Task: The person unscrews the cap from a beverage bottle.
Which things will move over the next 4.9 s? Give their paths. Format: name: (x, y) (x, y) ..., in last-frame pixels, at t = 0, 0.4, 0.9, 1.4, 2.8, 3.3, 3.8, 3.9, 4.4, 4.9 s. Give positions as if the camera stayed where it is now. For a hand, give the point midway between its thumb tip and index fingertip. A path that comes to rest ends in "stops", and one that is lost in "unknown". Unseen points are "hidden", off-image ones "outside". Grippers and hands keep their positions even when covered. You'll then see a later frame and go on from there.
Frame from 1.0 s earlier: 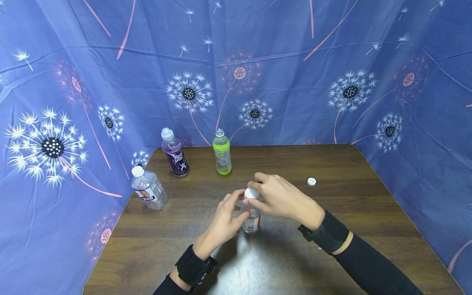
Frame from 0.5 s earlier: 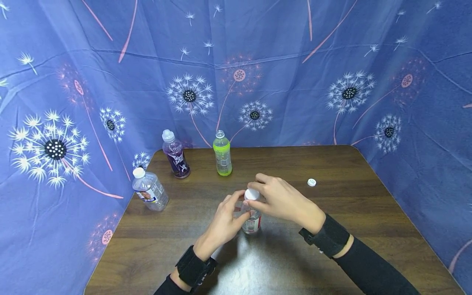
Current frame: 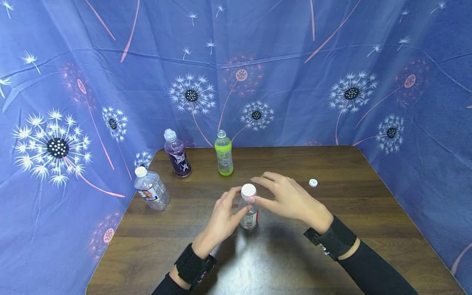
small clear bottle with red and white label and white cap: (249, 211) (235, 201) (215, 186) (199, 175) (200, 155) (201, 154) (205, 154) stops
left hand: (249, 200) (233, 190) (210, 176) (192, 165) (195, 145) (197, 144) (200, 144) (200, 144) (200, 142) (201, 133)
right hand: (253, 193) (264, 192) (274, 195) (276, 196) (284, 199) (288, 200) (289, 200) (289, 201) (290, 203) (291, 205)

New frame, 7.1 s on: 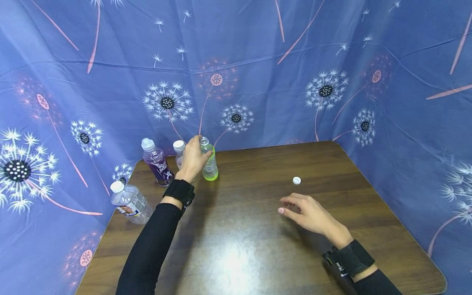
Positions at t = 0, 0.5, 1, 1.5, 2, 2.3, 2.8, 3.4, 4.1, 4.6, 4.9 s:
bottle with lime green label: (209, 160) (210, 169) (214, 184) (219, 198) (228, 210) (228, 212) (230, 216) stops
white bottle cap with printed top: (296, 180) (296, 180) (296, 180) (296, 180) (296, 180) (295, 180) (293, 180) (293, 181) (296, 181) (282, 174) (269, 177)
left hand: (207, 144) (210, 152) (215, 166) (222, 181) (231, 196) (230, 198) (232, 201) (231, 207) stops
right hand: (283, 209) (283, 206) (285, 197) (288, 188) (292, 181) (293, 181) (293, 181) (295, 183) (296, 181) (281, 175) (267, 179)

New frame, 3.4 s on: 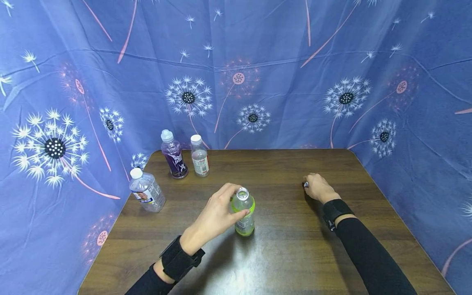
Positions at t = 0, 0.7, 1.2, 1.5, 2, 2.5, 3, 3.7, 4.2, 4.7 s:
white bottle cap with printed top: (306, 184) (309, 185) (297, 176) (286, 178) (267, 185) (247, 189) stops
right hand: (308, 187) (309, 185) (297, 177) (284, 179) (266, 186) (244, 192) stops

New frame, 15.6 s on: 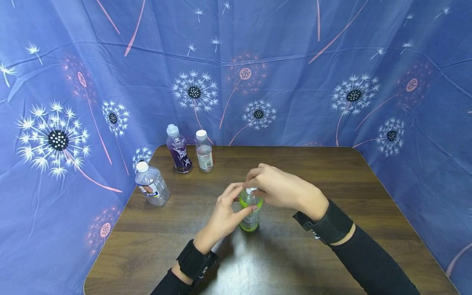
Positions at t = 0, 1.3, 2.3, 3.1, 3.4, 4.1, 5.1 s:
bottle with lime green label: (250, 208) (251, 208) (252, 200) (234, 166) (233, 156) (233, 148) (229, 147)
white bottle cap with printed top: (251, 189) (251, 189) (251, 177) (231, 143) (229, 133) (230, 125) (225, 125)
left hand: (255, 199) (255, 199) (256, 187) (234, 153) (233, 142) (233, 133) (227, 131)
right hand: (250, 194) (247, 194) (277, 180) (302, 196) (310, 201) (318, 204) (320, 206)

